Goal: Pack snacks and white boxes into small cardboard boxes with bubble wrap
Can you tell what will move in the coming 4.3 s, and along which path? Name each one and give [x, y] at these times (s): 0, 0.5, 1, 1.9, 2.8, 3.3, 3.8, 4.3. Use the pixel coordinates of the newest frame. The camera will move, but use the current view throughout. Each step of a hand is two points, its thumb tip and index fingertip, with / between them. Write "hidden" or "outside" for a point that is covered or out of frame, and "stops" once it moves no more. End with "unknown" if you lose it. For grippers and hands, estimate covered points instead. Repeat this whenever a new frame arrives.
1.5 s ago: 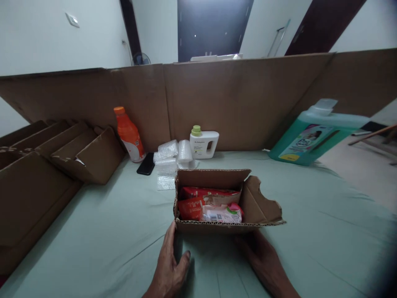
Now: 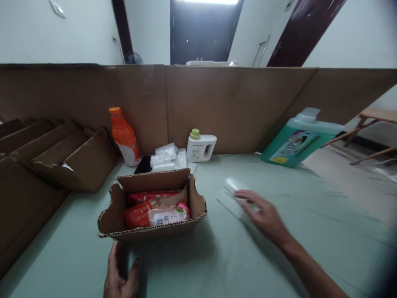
small open cardboard box with snack packets: [155, 210] [151, 213] [167, 197] [173, 182] stops
clear bubble wrap sheet: [234, 194] [237, 194] [237, 194] [230, 218] [161, 288] [166, 297] outside outside
clear bubble wrap sheet: hidden hidden hidden hidden hidden hidden [209, 279] [258, 252]
left hand: [132, 254]/[116, 240] [127, 260]/[113, 245] [144, 226]/[140, 214] [168, 279]/[152, 237] outside/[138, 259] outside/[148, 277] outside/[146, 267] outside/[148, 289]
right hand: [238, 202]/[232, 198] [183, 184]/[178, 182] [194, 215]/[191, 204] [249, 217]/[237, 209] [178, 292]/[180, 262] outside/[176, 279] [232, 269]/[233, 279] [206, 256]/[204, 240]

